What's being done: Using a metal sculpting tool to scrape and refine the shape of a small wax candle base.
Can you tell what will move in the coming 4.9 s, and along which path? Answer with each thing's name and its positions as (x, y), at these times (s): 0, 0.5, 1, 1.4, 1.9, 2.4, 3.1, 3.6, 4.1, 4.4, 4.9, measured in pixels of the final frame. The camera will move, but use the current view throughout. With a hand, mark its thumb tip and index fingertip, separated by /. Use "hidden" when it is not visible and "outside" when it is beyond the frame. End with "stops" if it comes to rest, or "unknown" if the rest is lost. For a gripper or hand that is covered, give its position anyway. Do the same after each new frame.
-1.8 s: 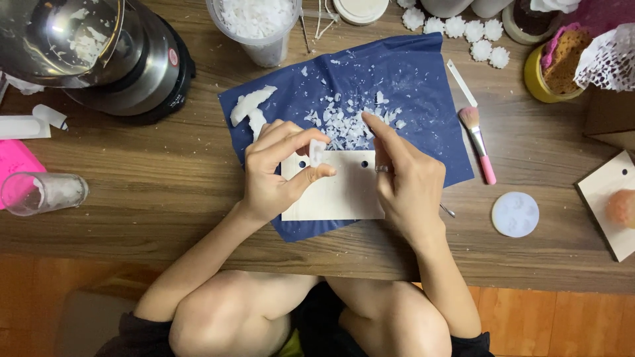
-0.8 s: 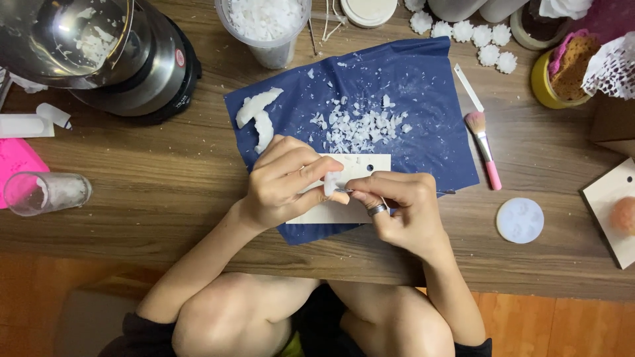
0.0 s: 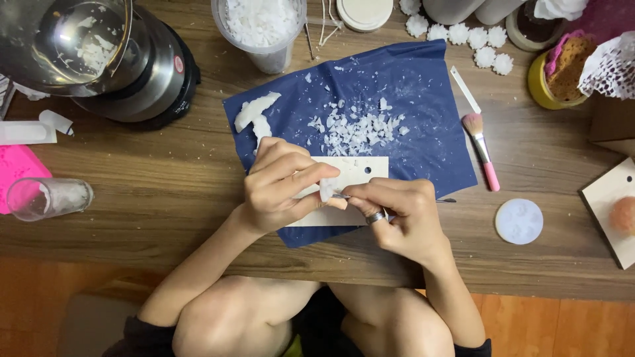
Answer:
small white wax candle base: (327, 188) (333, 184) (332, 168) (315, 153) (308, 146) (308, 145) (309, 144) (340, 168) (343, 167) (332, 167) (328, 189)
thin metal sculpting tool: (393, 198) (395, 193) (407, 190) (425, 177) (415, 172) (417, 171) (414, 166) (412, 169) (402, 169) (392, 184) (380, 205)
left hand: (342, 190)/(338, 171) (347, 195)/(343, 169) (349, 184)/(339, 160) (337, 166)/(326, 146) (330, 158)/(321, 138) (327, 158)/(320, 138) (327, 157)/(321, 135) (351, 183)/(348, 162) (352, 183)/(354, 163) (345, 188)/(343, 150) (340, 216)/(345, 176)
right hand: (352, 194)/(340, 202) (354, 187)/(345, 197) (379, 175)/(351, 172) (386, 146)/(383, 134) (367, 171)/(377, 149) (350, 162)/(381, 162) (396, 140)/(374, 117) (379, 132)/(367, 124) (376, 138)/(367, 122) (353, 173)/(349, 176) (348, 197)/(331, 203)

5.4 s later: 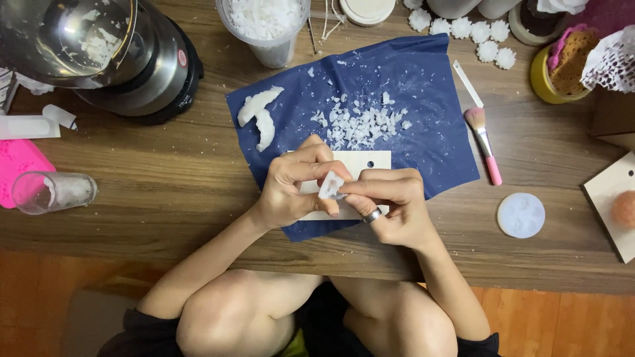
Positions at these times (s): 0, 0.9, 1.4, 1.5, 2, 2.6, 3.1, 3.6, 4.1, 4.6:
small white wax candle base: (330, 185) (331, 162) (335, 158) (328, 149) (327, 138) (328, 141) (340, 144) (341, 152) (336, 143) (338, 148)
thin metal sculpting tool: (385, 198) (396, 184) (408, 185) (409, 182) (400, 178) (390, 173) (395, 177) (399, 176) (402, 176) (404, 172)
left hand: (341, 217)/(350, 179) (341, 186)/(349, 153) (347, 179)/(350, 149) (341, 163)/(350, 137) (327, 145)/(335, 119) (333, 145)/(329, 131) (344, 156)/(349, 122) (350, 168)/(357, 136) (337, 147)/(353, 133) (334, 140)/(349, 137)
right hand: (345, 193)/(337, 197) (361, 174)/(356, 156) (378, 164)/(362, 143) (381, 151)/(369, 125) (369, 154)/(360, 133) (356, 160)/(345, 139) (360, 154)/(349, 136) (357, 162)/(354, 160) (361, 151)/(362, 153) (350, 158)/(358, 164)

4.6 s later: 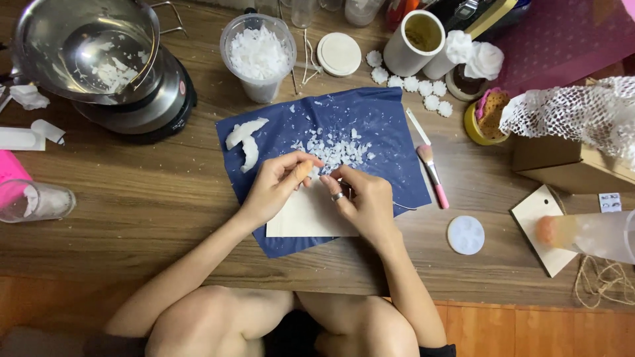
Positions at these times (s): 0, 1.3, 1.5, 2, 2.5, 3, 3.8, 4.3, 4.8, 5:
small white wax candle base: (315, 172) (309, 174) (304, 173) (309, 173) (307, 178) (307, 178) (299, 173) (306, 169) (307, 175) (308, 174)
thin metal sculpting tool: (369, 193) (358, 195) (355, 194) (360, 192) (357, 196) (358, 195) (358, 192) (359, 193) (349, 196) (346, 194)
left hand: (312, 164)/(324, 162) (324, 189)/(331, 163) (330, 194)/(329, 159) (322, 184)/(330, 156) (324, 187)/(329, 163) (321, 187)/(320, 177) (318, 180)/(313, 171) (317, 181)/(317, 157) (323, 187)/(325, 163) (322, 182)/(326, 160)
right hand: (324, 180)/(332, 186) (327, 186)/(322, 182) (334, 190)/(322, 181) (336, 192)/(321, 182) (331, 194)/(321, 188) (332, 197)/(319, 189) (333, 192)/(322, 189) (333, 181)/(325, 180) (326, 186)/(316, 188) (327, 186)/(317, 186)

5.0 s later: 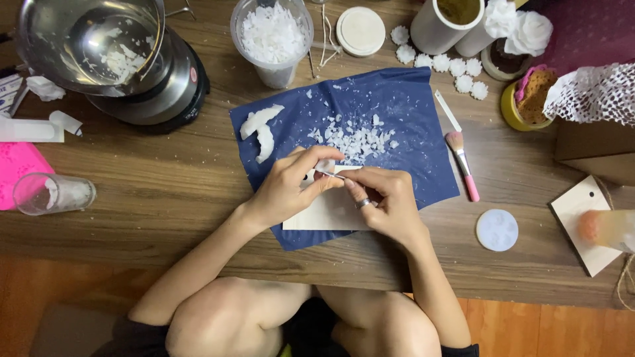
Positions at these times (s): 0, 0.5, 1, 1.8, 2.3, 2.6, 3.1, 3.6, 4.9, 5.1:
thin metal sculpting tool: (366, 188) (383, 187) (382, 186) (384, 188) (381, 189) (382, 188) (381, 188) (383, 190) (386, 185) (386, 184)
left hand: (340, 176)/(345, 152) (331, 171)/(334, 151) (339, 178)/(345, 161) (334, 179)/(344, 167) (337, 182)/(345, 158) (336, 183)/(345, 156) (334, 182)/(344, 155) (330, 185)/(344, 165) (324, 163)/(341, 165) (324, 162)/(343, 168)
right hand: (346, 180)/(335, 180) (351, 183)/(340, 179) (350, 182)/(340, 179) (349, 180)/(347, 189) (349, 181)/(349, 194) (352, 181)/(350, 190) (353, 180)/(349, 188) (351, 182)/(349, 193) (351, 177)/(349, 182) (351, 177)/(349, 184)

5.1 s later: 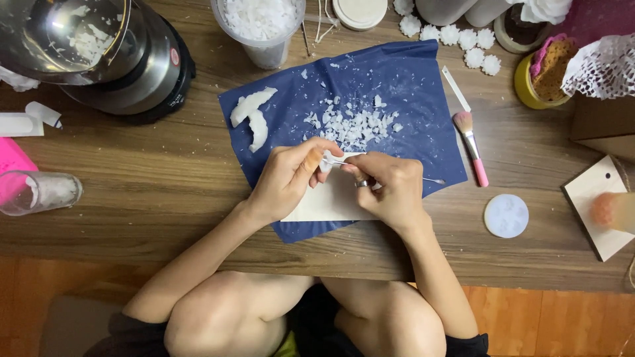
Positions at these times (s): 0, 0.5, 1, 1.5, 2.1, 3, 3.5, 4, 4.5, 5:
small white wax candle base: (326, 161) (323, 159) (324, 145) (320, 130) (324, 130) (329, 134) (330, 145) (323, 137) stops
thin metal sculpting tool: (387, 172) (387, 175) (396, 164) (399, 165) (390, 159) (378, 170) (379, 171) (377, 166) (368, 175) (375, 170)
left hand: (318, 149)/(340, 155) (313, 142)/(340, 153) (310, 133)/(332, 134) (310, 132)/(325, 117) (316, 139)/(325, 121) (325, 147)/(324, 123) (334, 153)/(331, 134) (323, 140)/(331, 128) (312, 133)/(322, 123) (332, 154)/(334, 118)
right hand: (349, 164)/(347, 172) (352, 164)/(349, 170) (364, 142)/(365, 139) (377, 142)/(359, 111) (371, 139)/(352, 119) (351, 148)/(340, 151) (347, 153)/(339, 153) (354, 154)/(339, 142) (341, 165)/(328, 140) (343, 161)/(336, 148)

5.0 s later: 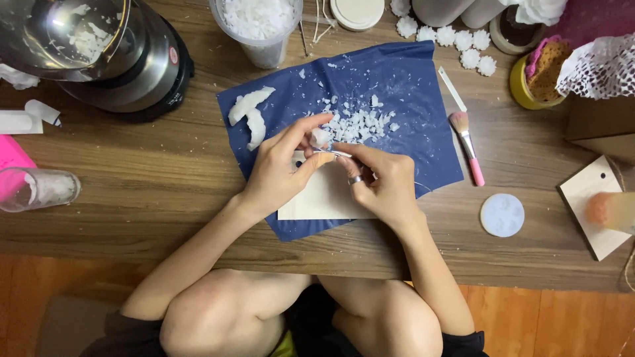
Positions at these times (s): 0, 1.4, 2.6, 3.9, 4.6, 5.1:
small white wax candle base: (320, 139) (316, 151) hidden (323, 143) (319, 148) (316, 147)
thin metal sculpting tool: (372, 169) (382, 170) (404, 168) (374, 169) (378, 168) (380, 169)
left hand: (330, 153)/(332, 117) (322, 153)/(331, 147) (328, 148)/(341, 128) (335, 160)/(336, 127) (325, 157)/(332, 137) (325, 153)/(323, 139)
right hand: (341, 159)/(334, 146) (356, 164)/(340, 163) (362, 144)/(367, 148) (344, 159)/(338, 157) (348, 166)/(334, 159) (356, 161)/(339, 163)

